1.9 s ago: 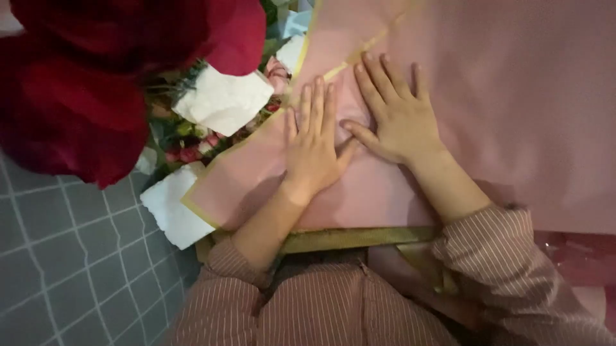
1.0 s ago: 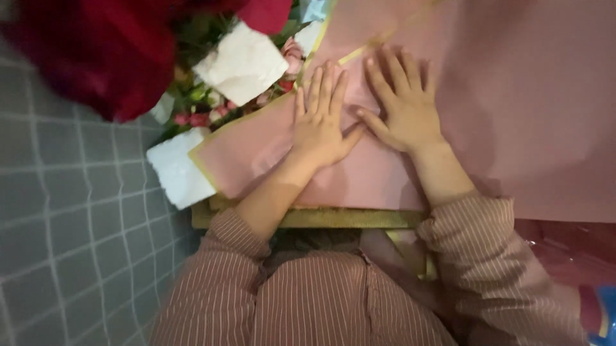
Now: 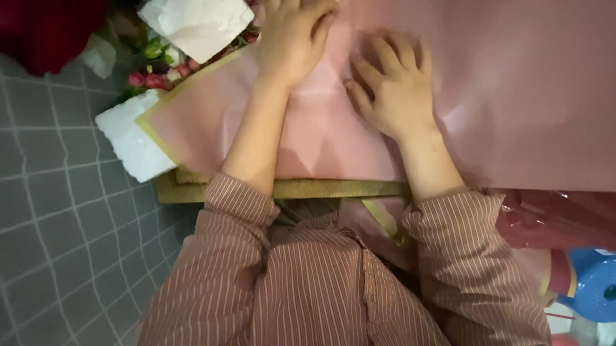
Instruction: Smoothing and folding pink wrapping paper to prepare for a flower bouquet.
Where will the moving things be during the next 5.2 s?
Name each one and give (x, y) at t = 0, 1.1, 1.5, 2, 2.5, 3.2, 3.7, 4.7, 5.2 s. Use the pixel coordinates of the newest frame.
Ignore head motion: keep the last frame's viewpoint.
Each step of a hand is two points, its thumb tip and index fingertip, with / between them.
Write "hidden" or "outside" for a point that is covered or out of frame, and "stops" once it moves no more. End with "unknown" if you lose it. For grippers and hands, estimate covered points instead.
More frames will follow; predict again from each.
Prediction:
pink wrapping paper with gold border: (438, 82) (412, 60) (422, 68) (425, 69) (427, 65) (419, 69) (413, 70) (414, 69) (423, 67)
left hand: (332, 14)/(337, 7) (311, 22)/(328, 2) (322, 14)/(329, 3) (322, 24)/(328, 3) (353, 48)/(353, 41) (323, 29)/(339, 24) (326, 27)/(339, 24) (329, 34)/(342, 29) (330, 33)/(340, 27)
right hand: (350, 83)/(354, 60) (303, 90)/(314, 32) (304, 96)/(315, 35) (309, 99)/(320, 42) (315, 101)/(324, 45) (306, 110)/(323, 50) (300, 120)/(309, 60) (311, 133)/(318, 69) (315, 139)/(341, 55)

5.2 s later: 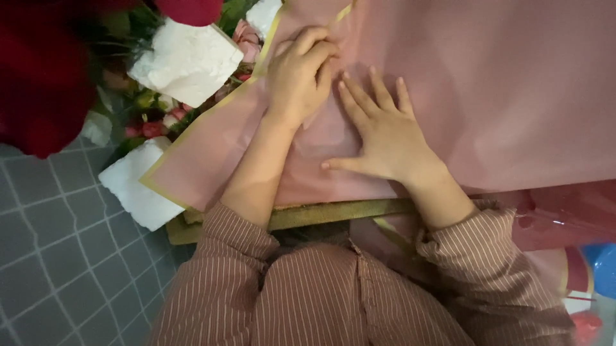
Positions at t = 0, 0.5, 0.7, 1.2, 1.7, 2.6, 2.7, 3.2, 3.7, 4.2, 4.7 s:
pink wrapping paper with gold border: (425, 88) (424, 91) (424, 91) (435, 88) (439, 97) (440, 102) (445, 97) (481, 99) (460, 100) (454, 89) (467, 87)
left hand: (326, 61)/(336, 54) (326, 63)/(339, 58) (327, 62)/(339, 59) (327, 61)/(337, 56) (338, 71)/(342, 57) (337, 74)/(341, 62) (338, 73)/(343, 56) (418, 87)/(418, 41) (473, 93)/(472, 38) (467, 107)/(482, 52) (469, 110)/(486, 61)
right hand: (323, 169)/(340, 82) (326, 174)/(334, 91) (329, 176)/(331, 96) (337, 186)/(323, 119) (340, 184)/(341, 108) (324, 191)/(337, 114) (328, 190)/(337, 114) (469, 92)/(514, 33) outside outside outside

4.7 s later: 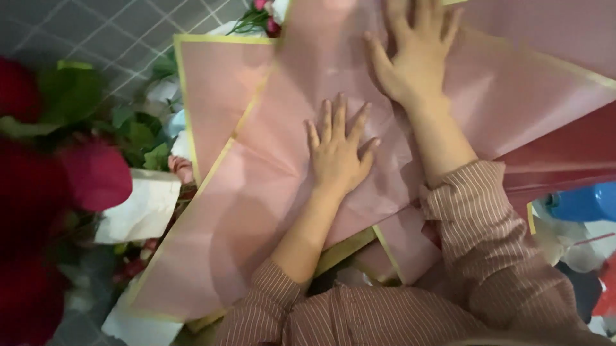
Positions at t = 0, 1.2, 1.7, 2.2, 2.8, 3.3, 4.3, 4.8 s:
pink wrapping paper with gold border: (361, 130) (328, 144) (324, 138) (326, 135) (363, 121) (354, 120) (334, 121) (329, 131)
left hand: (377, 142)/(367, 104) (248, 157)/(233, 131) (273, 158)/(234, 128) (271, 160)/(235, 129) (269, 168)/(235, 128) (272, 168)/(235, 137) (288, 174)/(239, 145) (283, 177)/(230, 147)
right hand: (367, 36)/outside (262, 200)/(250, 156) (286, 152)/(286, 106) (283, 149)/(286, 104) (261, 170)/(247, 133) (270, 156)/(258, 119) (272, 152)/(255, 118) (267, 181)/(246, 143)

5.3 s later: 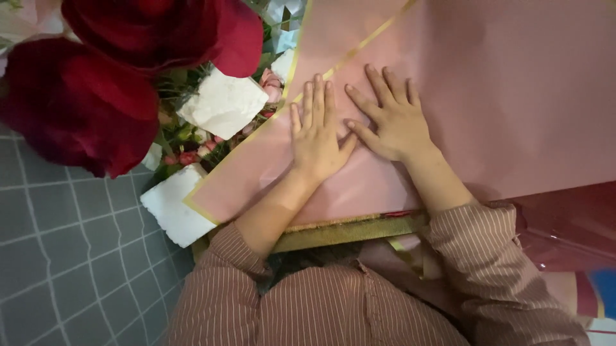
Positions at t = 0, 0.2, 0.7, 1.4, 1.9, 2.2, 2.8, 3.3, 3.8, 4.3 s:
pink wrapping paper with gold border: (438, 101) (436, 102) (429, 107) (432, 104) (435, 101) (438, 103) (434, 96) (427, 100) (431, 105) (429, 130)
left hand: (355, 138)/(329, 83) (363, 134)/(330, 85) (364, 137)/(334, 85) (370, 154)/(340, 105) (367, 154)/(340, 108) (368, 155)/(341, 109) (365, 141)/(336, 95) (365, 147)/(340, 101) (367, 146)/(341, 101) (381, 152)/(353, 105)
right hand: (349, 126)/(347, 88) (358, 117)/(358, 76) (360, 114)/(364, 73) (349, 123)/(355, 78) (348, 120)/(356, 75) (354, 110)/(360, 72) (346, 116)/(352, 69) (353, 102)/(352, 70) (374, 68)/(364, 47) (412, 110)/(414, 73)

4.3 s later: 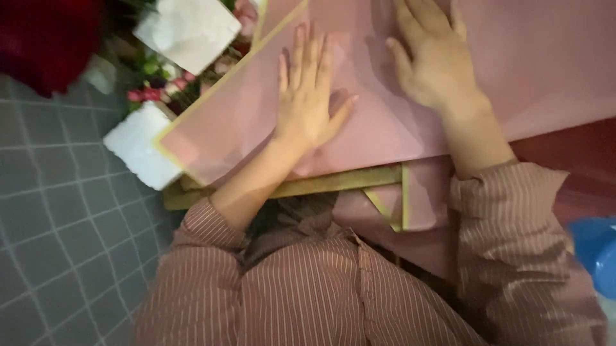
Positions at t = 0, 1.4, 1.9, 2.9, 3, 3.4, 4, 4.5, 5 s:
pink wrapping paper with gold border: (409, 67) (390, 76) (398, 60) (409, 39) (410, 34) (409, 28) (406, 46) stops
left hand: (357, 95)/(327, 37) (373, 194)/(397, 159) (325, 105)/(324, 72) (330, 85)/(313, 38) (330, 85)/(312, 38) (330, 85)/(313, 37) (342, 92)/(315, 34) (351, 107)/(310, 36) (347, 104)/(311, 35)

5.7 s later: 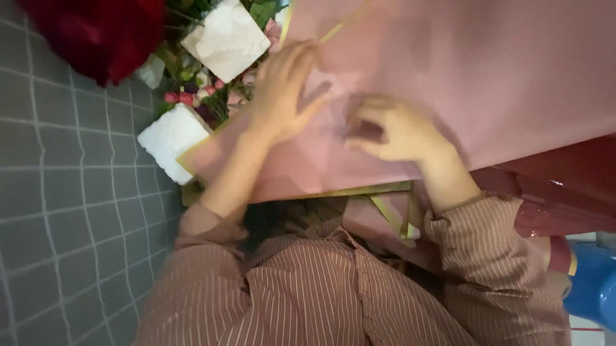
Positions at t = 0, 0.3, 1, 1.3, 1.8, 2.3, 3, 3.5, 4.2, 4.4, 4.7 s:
pink wrapping paper with gold border: (419, 82) (421, 91) (408, 100) (419, 100) (458, 80) (494, 63) (479, 66) (483, 62) (468, 59) (464, 59) (468, 62)
left hand: (334, 96)/(321, 50) (284, 106)/(274, 90) (259, 204)/(274, 192) (286, 173)/(291, 176) (350, 47)/(359, 48) (375, 42)/(389, 18) (391, 113)/(397, 91) (378, 97)/(381, 78) (389, 115)/(394, 93) (391, 121)/(400, 90) (390, 118)/(398, 87)
right hand: (347, 145)/(345, 127) (336, 204)/(337, 170) (344, 129)/(339, 98) (344, 123)/(340, 98) (395, 78)/(368, 90) (381, 87)/(381, 83) (382, 91)/(384, 75) (417, 71)/(421, 61) (390, 102)/(386, 86) (392, 101)/(390, 82) (399, 130)/(397, 93)

